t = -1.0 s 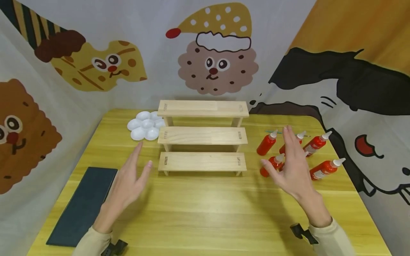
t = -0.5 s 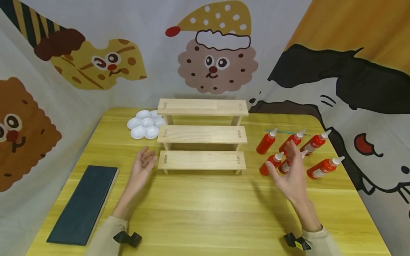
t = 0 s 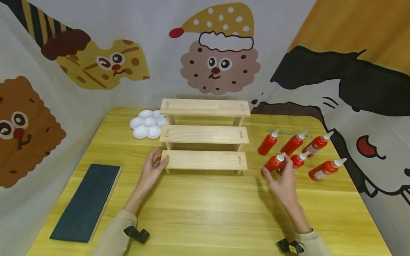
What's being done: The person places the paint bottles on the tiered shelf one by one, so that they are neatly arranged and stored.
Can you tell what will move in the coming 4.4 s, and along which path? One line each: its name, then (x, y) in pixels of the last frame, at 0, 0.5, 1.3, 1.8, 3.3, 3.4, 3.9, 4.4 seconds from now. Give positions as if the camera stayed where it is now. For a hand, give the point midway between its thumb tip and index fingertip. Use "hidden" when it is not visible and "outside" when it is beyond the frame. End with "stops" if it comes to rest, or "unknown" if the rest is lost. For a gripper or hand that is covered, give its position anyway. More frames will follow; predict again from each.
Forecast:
red paint bottle with white nozzle: (274, 164) (272, 164) (267, 146) (249, 123) (176, 90) stops
right hand: (274, 163) (273, 168) (267, 148) (247, 125) (175, 93) (175, 93) (187, 91) (226, 95)

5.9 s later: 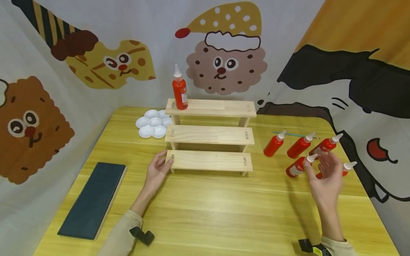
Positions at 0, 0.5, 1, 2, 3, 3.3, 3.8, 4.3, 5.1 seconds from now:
red paint bottle with white nozzle: (299, 166) (301, 166) (303, 165) (293, 116) (218, 87) (212, 91) stops
right hand: (319, 158) (300, 168) (300, 165) (290, 115) (217, 91) (211, 94) (215, 95) (248, 96) (297, 123)

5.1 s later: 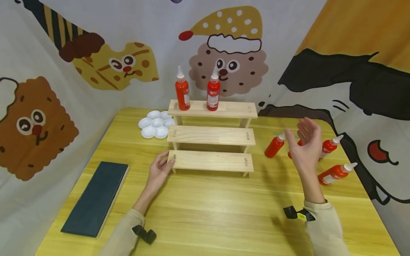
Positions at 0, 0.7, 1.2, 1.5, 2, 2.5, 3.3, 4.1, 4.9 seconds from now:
red paint bottle with white nozzle: (275, 146) (275, 146) (274, 145) (274, 143) (281, 119) (260, 91) (242, 94) stops
right hand: (298, 124) (284, 143) (277, 146) (278, 142) (284, 117) (263, 90) (244, 92) (294, 106) (319, 138)

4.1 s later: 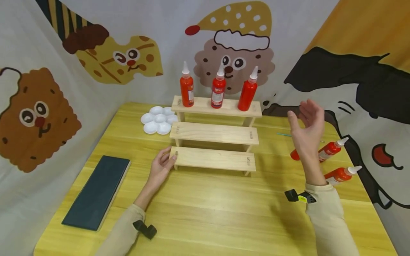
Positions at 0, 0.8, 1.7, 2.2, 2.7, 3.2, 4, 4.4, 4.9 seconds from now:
red paint bottle with white nozzle: (297, 154) (297, 154) (302, 149) (296, 140) (282, 131) (251, 123) (199, 119) (186, 119) (184, 119)
right hand: (301, 106) (324, 140) (307, 150) (299, 140) (283, 132) (251, 124) (198, 120) (187, 121) (190, 123)

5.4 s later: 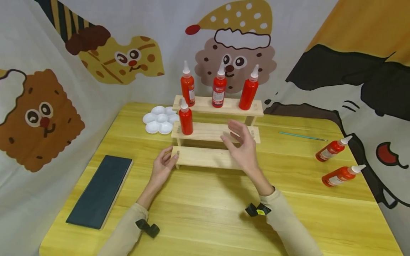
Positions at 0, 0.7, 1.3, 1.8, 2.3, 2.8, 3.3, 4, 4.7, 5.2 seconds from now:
red paint bottle with white nozzle: (340, 176) (340, 176) (340, 176) (340, 176) (339, 176) (337, 177) (329, 160) (288, 142) (237, 125) (218, 120)
right hand: (228, 129) (295, 141) (359, 160) (359, 172) (338, 174) (336, 176) (324, 159) (284, 142) (233, 127) (216, 123)

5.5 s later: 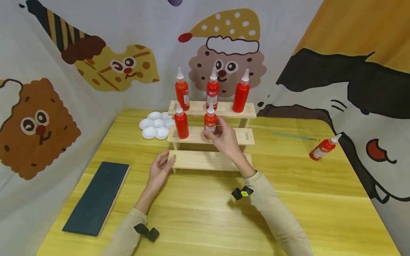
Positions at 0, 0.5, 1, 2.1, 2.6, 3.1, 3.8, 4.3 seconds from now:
red paint bottle with white nozzle: (324, 148) (324, 148) (324, 148) (324, 148) (324, 148) (324, 147) (321, 136) (300, 127)
right hand: (208, 125) (222, 122) (262, 114) (352, 122) (344, 137) (329, 143) (324, 131) (302, 122)

